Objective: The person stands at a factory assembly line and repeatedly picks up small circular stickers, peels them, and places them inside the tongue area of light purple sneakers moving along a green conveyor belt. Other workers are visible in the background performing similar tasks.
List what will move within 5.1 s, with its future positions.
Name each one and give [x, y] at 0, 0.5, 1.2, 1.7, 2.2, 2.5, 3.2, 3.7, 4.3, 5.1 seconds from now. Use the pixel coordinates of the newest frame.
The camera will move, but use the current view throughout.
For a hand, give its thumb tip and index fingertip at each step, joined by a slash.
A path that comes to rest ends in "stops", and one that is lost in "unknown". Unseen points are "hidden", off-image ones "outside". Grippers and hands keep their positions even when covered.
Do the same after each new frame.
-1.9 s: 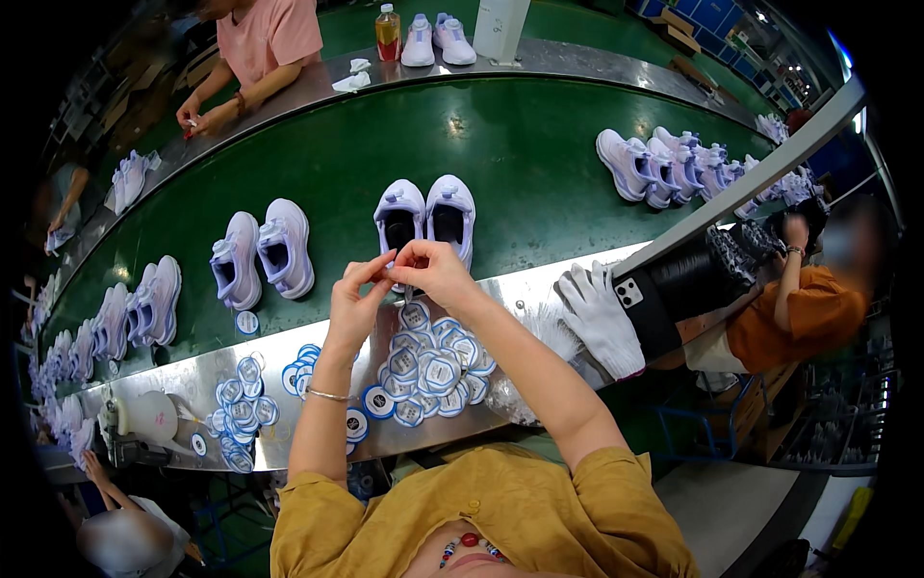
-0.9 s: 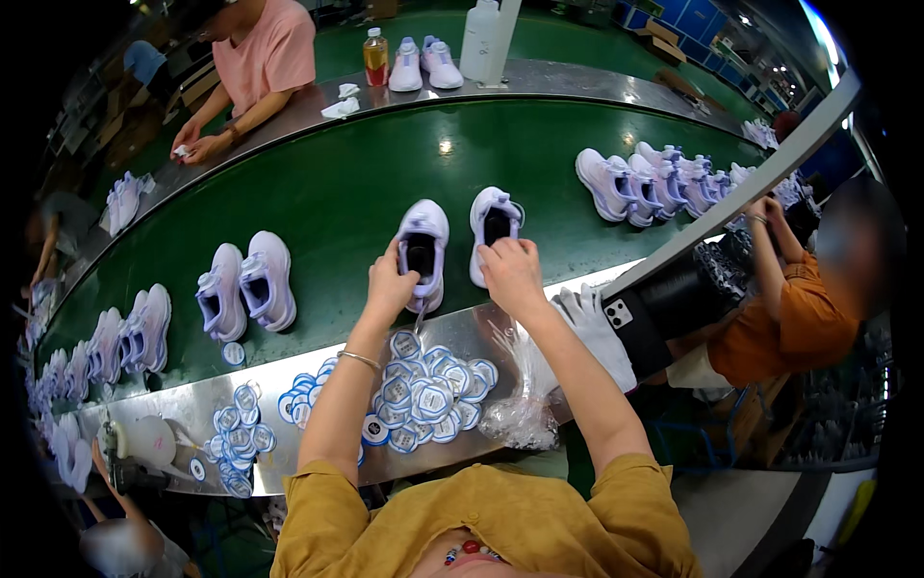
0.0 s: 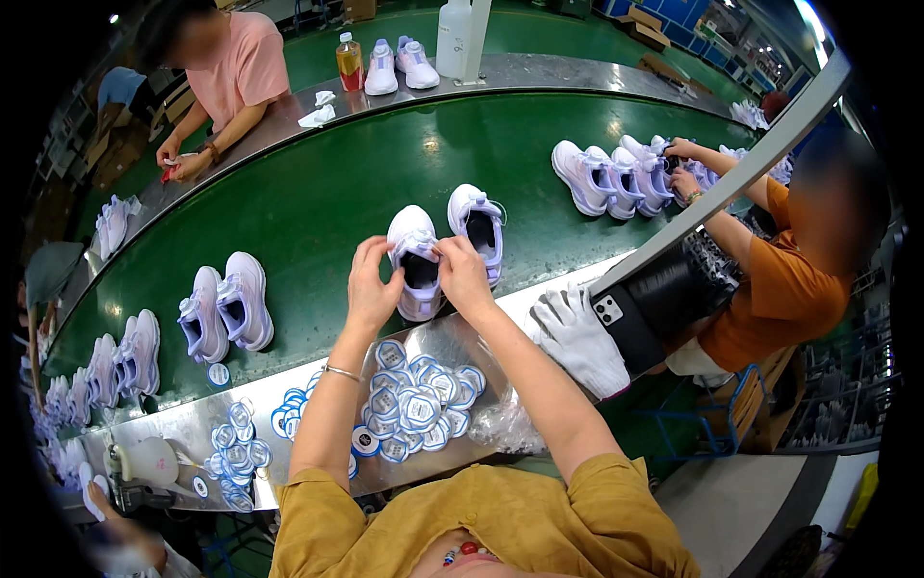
light purple sneaker: [414, 260] [407, 251] [403, 256] [398, 261] [393, 262] [390, 263] [383, 263] [378, 265] [369, 273] [375, 279]
light purple sneaker: [476, 233] [476, 233] [476, 233] [476, 233] [476, 233] [476, 233] [476, 233] [476, 233] [476, 233] [441, 257]
left hand: [397, 271]/[395, 247] [397, 269]/[399, 255] [403, 247]/[397, 241] [400, 251]/[401, 243] [394, 253]/[393, 246] [391, 251]/[389, 245] [377, 262]/[375, 247] [372, 265]/[363, 258] [330, 249]/[329, 232] [359, 239]/[349, 227]
right hand: [445, 259]/[435, 246] [407, 272]/[408, 265] [402, 280]/[396, 268] [396, 283]/[392, 274] [390, 287]/[386, 276] [386, 287]/[381, 276] [378, 293]/[375, 280] [372, 293]/[368, 281] [376, 295]/[376, 281] [457, 250]/[470, 228]

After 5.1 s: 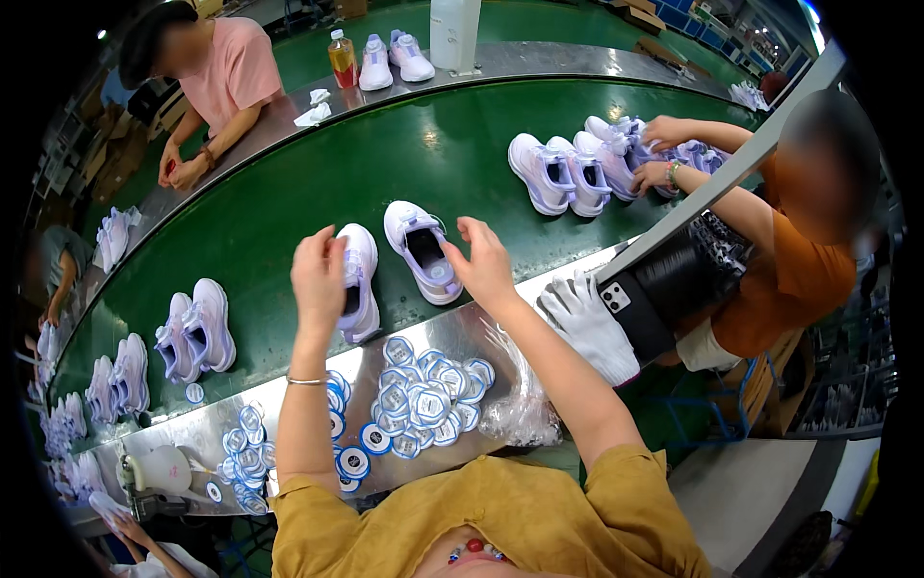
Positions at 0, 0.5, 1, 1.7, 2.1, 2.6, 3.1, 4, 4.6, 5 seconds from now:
light purple sneaker: [423, 253] [426, 249] [418, 250] [413, 248] [409, 249] [401, 252] [396, 253] [383, 257] [375, 260] [369, 260]
left hand: [342, 243]/[332, 231] [396, 255]/[398, 241] [401, 254]/[397, 244] [401, 239]/[401, 234] [403, 241]/[395, 235] [396, 241]/[391, 233] [385, 244]/[381, 237] [375, 251]/[370, 243] [365, 257]/[361, 245] [359, 258]/[351, 252]
right hand: [447, 247]/[460, 223] [448, 246]/[441, 228] [434, 253]/[433, 233] [404, 274]/[403, 258] [396, 272]/[397, 258] [394, 278]/[390, 258] [390, 277]/[384, 258] [376, 281]/[374, 264] [368, 285]/[364, 269] [364, 289]/[358, 271]

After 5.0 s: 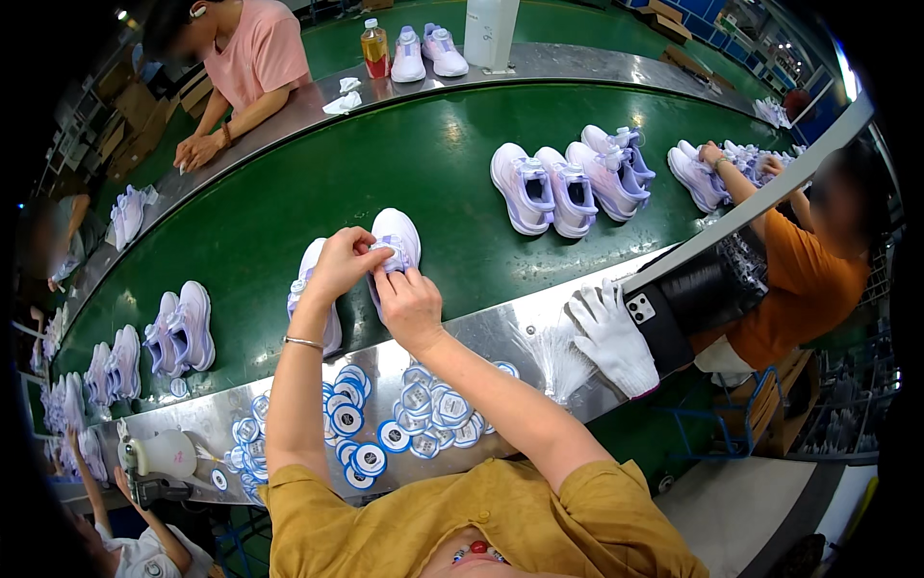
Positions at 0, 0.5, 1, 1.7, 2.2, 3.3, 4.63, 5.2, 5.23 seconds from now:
light purple sneaker: [309, 285] [309, 285] [309, 285] [309, 285] [297, 311] [292, 281] stops
light purple sneaker: [394, 257] [389, 259] [381, 260] [374, 263] [353, 270] stops
clear plastic loop fastener: hidden hidden hidden hidden hidden hidden [566, 324] [639, 302] [621, 314]
left hand: [382, 253]/[373, 246] [375, 256]/[366, 247] [373, 267]/[366, 253] [360, 271]/[363, 255] [284, 290]/[270, 277] [565, 393]/[565, 359] [568, 310]/[563, 317] [557, 313]/[552, 311] [557, 314]/[554, 309]
right hand: [385, 287]/[381, 268] [379, 290]/[375, 270] [374, 295]/[368, 276] [363, 298]/[357, 279] [493, 234]/[492, 223] [544, 314]/[541, 303] [573, 324]/[572, 326] [637, 309]/[632, 310] [627, 314]/[623, 316]

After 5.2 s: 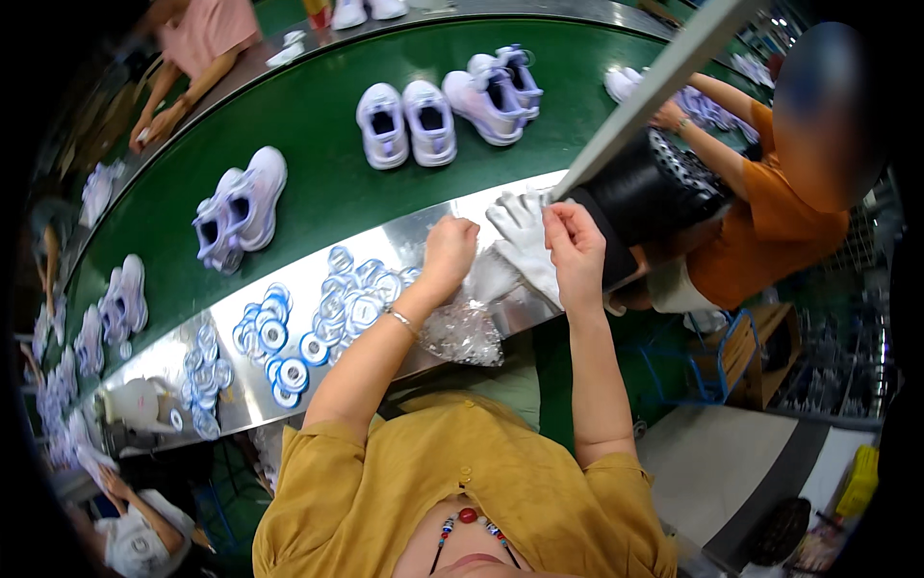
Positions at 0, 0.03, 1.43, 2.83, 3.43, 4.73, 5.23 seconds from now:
light purple sneaker: [381, 126] [381, 126] [381, 126] [381, 126] [381, 126] [372, 138] [367, 144]
round blue and white tag: hidden hidden [371, 269] [456, 167] [425, 173] hidden [425, 189]
clear plastic loop fastener: [549, 208] [529, 221] hidden [458, 158] [432, 156] [418, 176] [411, 178]
left hand: [474, 229]/[471, 228] [472, 229]/[469, 225] [334, 317]/[340, 308] [457, 161]/[456, 157] [427, 152]/[428, 156] [393, 195]/[395, 151] [396, 183]/[396, 183]
right hand: [546, 215]/[542, 218] [535, 220]/[533, 224] [369, 284]/[374, 259] [472, 159]/[475, 162] [442, 154]/[446, 159] [435, 179]/[434, 174] [423, 177]/[422, 176]

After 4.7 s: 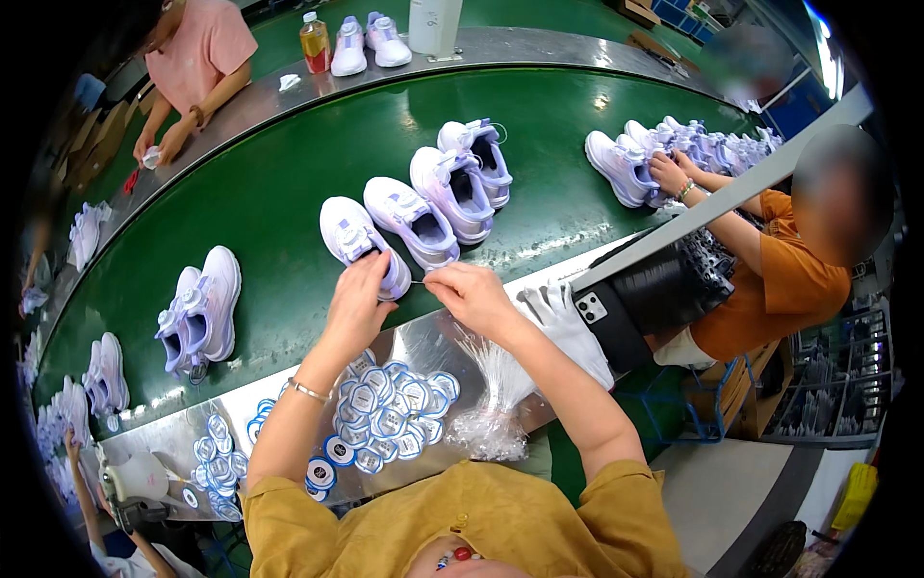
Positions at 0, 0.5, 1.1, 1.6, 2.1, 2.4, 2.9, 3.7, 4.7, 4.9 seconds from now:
light purple sneaker: [361, 246] [355, 249] [348, 252] [348, 252] [348, 252] [348, 252] [343, 260] [318, 251] [357, 241] [357, 241]
light purple sneaker: [410, 223] [410, 223] [410, 223] [410, 223] [410, 223] [410, 223] [410, 223] [369, 233] [405, 226] [405, 226]
light purple sneaker: [452, 194] [452, 194] [452, 194] [452, 194] [452, 194] [452, 194] [452, 194] [412, 196] [456, 202] [456, 202]
light purple sneaker: [479, 160] [479, 160] [479, 160] [479, 160] [479, 160] [479, 160] [479, 160] [451, 165] [490, 172] [490, 172]
round blue and white tag: hidden [420, 283] hidden hidden hidden hidden hidden [378, 293] stops
clear plastic loop fastener: [416, 282] [407, 280] [390, 256] [372, 261] [362, 266] [360, 270] hidden hidden hidden hidden
left hand: [389, 299]/[388, 253] [391, 287]/[390, 285] [359, 265]/[364, 264] [367, 269]/[369, 254] [362, 274]/[357, 258] [356, 275]/[350, 257] [337, 280]/[339, 269] [332, 281]/[315, 272] [346, 255]/[345, 242] [360, 282]/[352, 270]
right hand: [435, 284]/[433, 278] [420, 279]/[418, 276] [416, 274]/[411, 264] [386, 260]/[383, 254] [365, 279]/[367, 267] [363, 289]/[364, 271] [560, 143]/[601, 136] [418, 231]/[419, 228] [475, 239]/[472, 228] [500, 253]/[498, 245]

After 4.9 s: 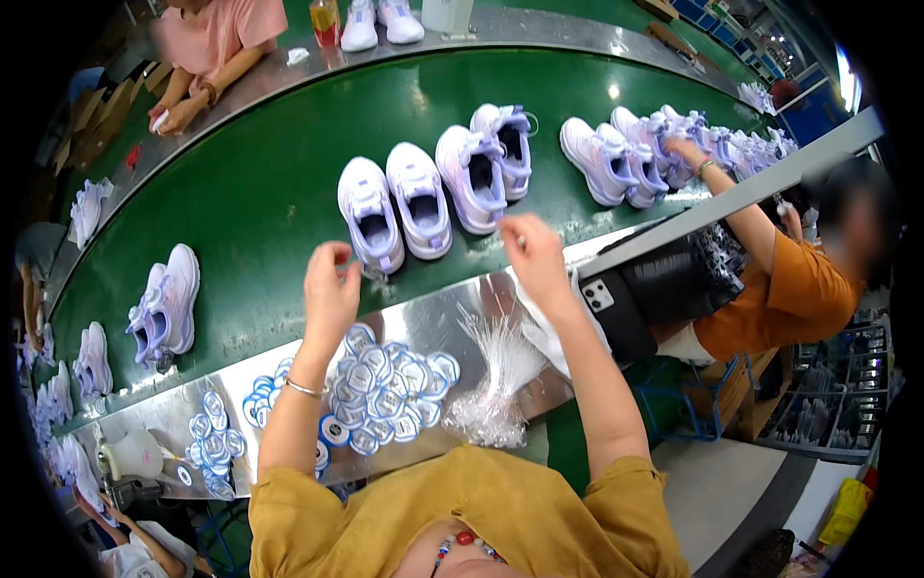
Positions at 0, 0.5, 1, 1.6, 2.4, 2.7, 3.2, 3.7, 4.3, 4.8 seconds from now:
round blue and white tag: [374, 273] [359, 276] [345, 278] [345, 299] [327, 321] [325, 325] [312, 334] [416, 364] [578, 364] [561, 369]
clear plastic loop fastener: hidden hidden hidden [333, 267] [332, 287] [336, 287] [327, 295] hidden hidden hidden
white work glove: [546, 318] [546, 318] [560, 323] [556, 326] [556, 336] stops
small black thread snips: hidden hidden hidden hidden [616, 319] [398, 293] [344, 291] [582, 315] [608, 332] [632, 391]
left hand: [358, 267]/[350, 254] [355, 275]/[346, 265] [336, 274]/[330, 269] [325, 271]/[327, 280] [330, 289]/[329, 290] [329, 292]/[331, 295] [319, 298]/[321, 302] [397, 324]/[400, 320] [564, 345]/[564, 307] [543, 352]/[544, 341]
right hand: [503, 237]/[500, 229] [445, 273]/[443, 265] [586, 365]/[600, 347] [565, 372]/[575, 353] [615, 333]/[618, 332] [415, 302]/[411, 309] [353, 284]/[349, 306] [571, 352]/[573, 330] [606, 348]/[608, 332] [647, 384]/[646, 379]

